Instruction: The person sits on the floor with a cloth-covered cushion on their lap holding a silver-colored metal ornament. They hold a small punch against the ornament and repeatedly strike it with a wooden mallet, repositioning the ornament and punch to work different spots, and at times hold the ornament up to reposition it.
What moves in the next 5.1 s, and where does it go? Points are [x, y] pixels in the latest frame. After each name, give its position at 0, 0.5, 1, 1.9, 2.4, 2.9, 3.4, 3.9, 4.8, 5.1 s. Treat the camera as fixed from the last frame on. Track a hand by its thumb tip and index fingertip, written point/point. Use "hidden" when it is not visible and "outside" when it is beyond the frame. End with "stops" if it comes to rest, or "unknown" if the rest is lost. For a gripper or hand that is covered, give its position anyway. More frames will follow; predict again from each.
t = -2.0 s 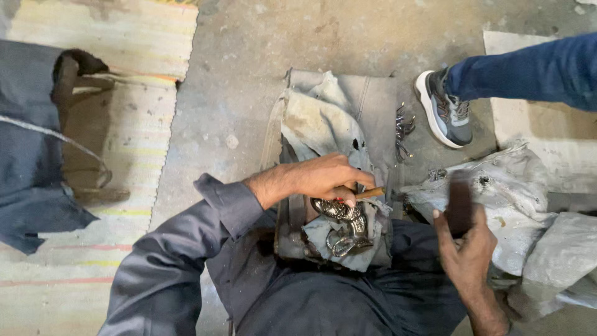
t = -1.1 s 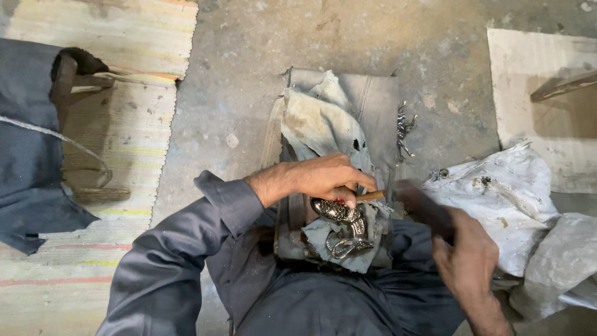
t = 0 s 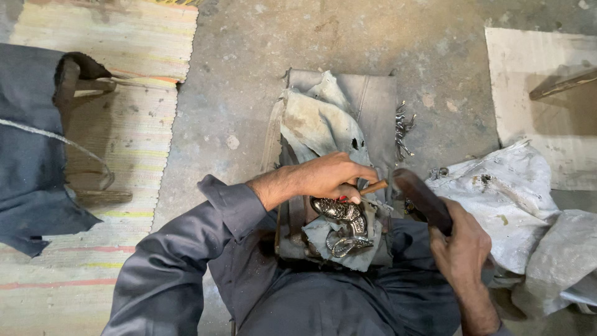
dark wooden mallet stick: [440, 217] [434, 222] [429, 224] [454, 220] [439, 217] [420, 214] [417, 148] [423, 137] [425, 151] [428, 151]
small brown punch: [371, 189] [368, 193] [371, 193] [371, 195] [371, 192] [331, 180] [329, 177] [330, 177] [334, 173] [344, 171]
left hand: [359, 207]/[375, 184] [357, 210]/[377, 187] [357, 210]/[375, 189] [358, 210]/[378, 191] [359, 209]/[375, 188] [340, 195]/[330, 175] [341, 190]/[327, 171] [342, 192]/[328, 174] [343, 185]/[336, 167] [347, 188]/[342, 168]
right hand: [433, 224]/[442, 199] [417, 223]/[433, 212] [412, 222]/[428, 210] [435, 218]/[453, 208] [435, 229]/[440, 205] [402, 223]/[407, 202] [403, 159]/[388, 133] [413, 148]/[395, 128] [417, 166]/[404, 142] [417, 164]/[410, 141]

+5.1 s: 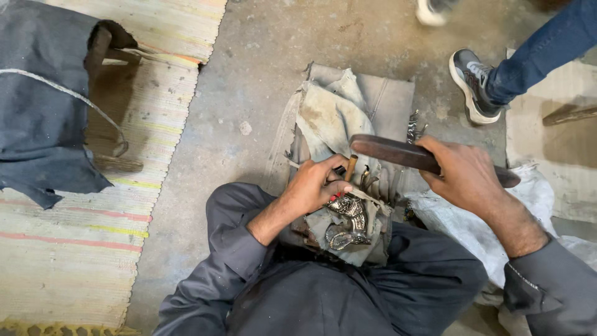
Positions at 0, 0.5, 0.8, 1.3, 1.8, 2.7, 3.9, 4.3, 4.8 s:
dark wooden mallet stick: [435, 161] [434, 158] [439, 166] [442, 167] [429, 181] [435, 182] [431, 197] [421, 221] [435, 220]
small brown punch: [350, 170] [348, 171] [350, 171] [349, 171] [359, 172] [363, 176] [363, 175] [371, 192] [370, 193]
engraved silver animal ornament: [350, 213] [348, 214] [349, 214] [349, 214] [349, 215] [346, 217] [346, 219] [342, 219] [340, 220]
left hand: [351, 187]/[349, 166] [347, 189]/[346, 169] [350, 188]/[350, 167] [349, 188]/[350, 166] [356, 191]/[358, 170] [356, 197]/[364, 173] [358, 193]/[364, 170] [357, 208]/[375, 187] [354, 210]/[371, 190]
right hand: [423, 172]/[418, 149] [427, 168]/[425, 149] [430, 175]/[424, 154] [433, 176]/[425, 151] [417, 193]/[423, 175] [426, 190]/[438, 176] [424, 209]/[429, 192] [405, 223]/[417, 216] [418, 224]/[431, 220]

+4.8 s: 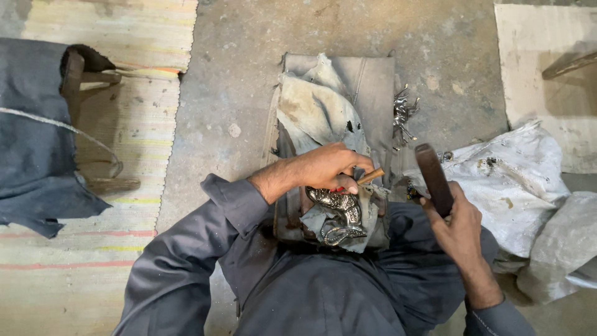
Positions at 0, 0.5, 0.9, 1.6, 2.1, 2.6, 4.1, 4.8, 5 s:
dark wooden mallet stick: [440, 194] [429, 203] [432, 204] [413, 214] [413, 169] [437, 129] [436, 126] [439, 156] [430, 148]
small brown punch: [368, 177] [369, 179] [369, 179] [336, 163] [327, 171] [327, 171] [330, 173] [337, 182] [336, 181]
left hand: [355, 196]/[369, 173] [356, 197]/[371, 177] [357, 196]/[370, 178] [343, 178]/[337, 156] [338, 180]/[323, 170] [340, 179]/[322, 174] [342, 183]/[326, 171] [344, 190]/[336, 176] [344, 191]/[333, 175]
right hand: [423, 201]/[436, 195] [421, 205]/[431, 192] [421, 212]/[429, 200] [398, 225]/[403, 209] [399, 179]/[403, 159] [419, 137]/[400, 124] [417, 130]/[406, 118] [425, 166]/[415, 148] [423, 156]/[421, 137]

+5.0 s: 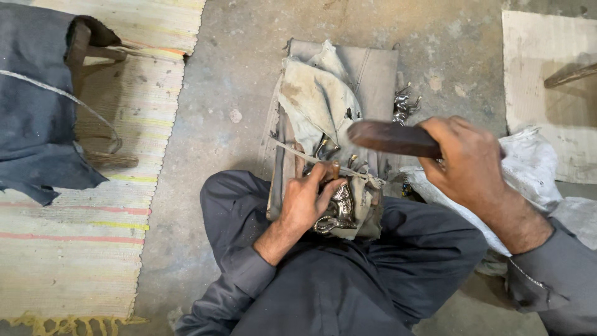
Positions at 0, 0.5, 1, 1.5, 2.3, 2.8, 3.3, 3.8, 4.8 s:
dark wooden mallet stick: [427, 143] [445, 151] [431, 147] [436, 146] [443, 169] [445, 180] [435, 172] [462, 172] [385, 207]
small brown punch: [333, 173] [333, 173] [335, 172] [334, 174] [344, 180] [345, 181] [348, 180] [347, 183] [310, 146]
engraved silver animal ornament: [340, 200] [341, 200] [341, 200] [341, 201] [339, 203] [339, 203] [340, 204] [341, 204] [338, 175]
left hand: [340, 182]/[330, 167] [341, 181]/[329, 173] [342, 182]/[334, 167] [343, 185]/[332, 171] [344, 191]/[341, 177] [346, 191]/[343, 174] [345, 193]/[344, 176] [345, 196]/[344, 180] [315, 163]/[317, 136]
right hand: [420, 151]/[419, 131] [433, 157]/[417, 143] [422, 154]/[417, 137] [429, 154]/[427, 135] [429, 173]/[439, 154] [438, 188]/[427, 165] [431, 183]/[432, 159] [438, 172]/[455, 157] [357, 210]/[370, 203]

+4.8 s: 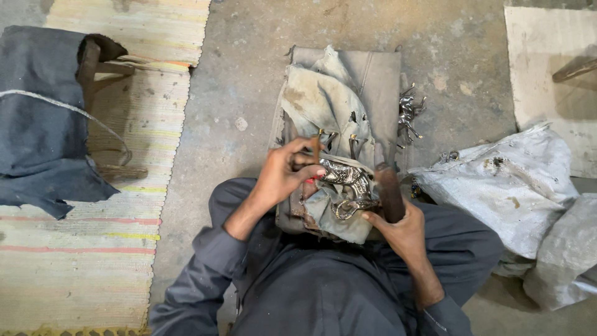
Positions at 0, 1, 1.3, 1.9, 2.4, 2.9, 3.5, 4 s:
dark wooden mallet stick: [395, 209] [425, 216] [426, 219] [433, 221] [457, 221] [470, 231] [441, 211] [439, 209]
small brown punch: [316, 151] [371, 181] [371, 182] [372, 182] [373, 183] [370, 184] [372, 177] [370, 177]
engraved silver animal ornament: [345, 179] [360, 192] stops
left hand: [322, 168]/[323, 141] [357, 187]/[377, 174] [355, 186]/[378, 175] [350, 185]/[381, 173] [350, 184]/[381, 175] [343, 183]/[376, 175] [361, 188]/[373, 168] [359, 187]/[369, 169]
right hand: [366, 214]/[379, 205] [407, 213]/[427, 200] [418, 220]/[434, 204] [428, 222]/[443, 206] [429, 218]/[449, 208] [433, 220]/[449, 206] [424, 208]/[442, 204] [436, 211]/[446, 193]

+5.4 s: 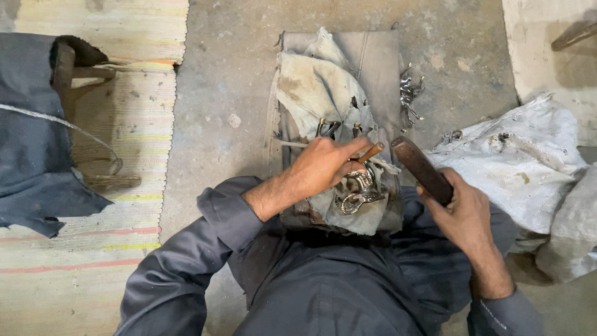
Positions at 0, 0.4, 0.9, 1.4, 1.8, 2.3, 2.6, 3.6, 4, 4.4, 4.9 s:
dark wooden mallet stick: [438, 189] [455, 162] [456, 162] [465, 160] [450, 179] [411, 205] [427, 194] [453, 116] [451, 110] [459, 105] [471, 68]
small brown punch: [368, 154] [368, 154] [369, 153] [369, 155] [346, 142] [342, 136] [349, 139] [335, 159] [335, 159] [341, 157] [343, 156]
left hand: [364, 170]/[367, 145] [365, 170]/[365, 147] [364, 170]/[366, 148] [363, 173]/[365, 147] [345, 158]/[347, 131] [349, 155]/[347, 122] [351, 159]/[350, 130] [349, 162]/[334, 156] [347, 163]/[332, 153] [349, 165]/[336, 155] [348, 167]/[340, 149]
right hand: [422, 190]/[434, 177] [454, 172]/[455, 150] [451, 167]/[459, 148] [460, 163]/[474, 150] [437, 191]/[445, 176] [392, 214]/[396, 204] [413, 203]/[412, 186] [429, 124]/[421, 109] [433, 120]/[425, 107] [435, 121]/[428, 104] [434, 99]/[450, 84]

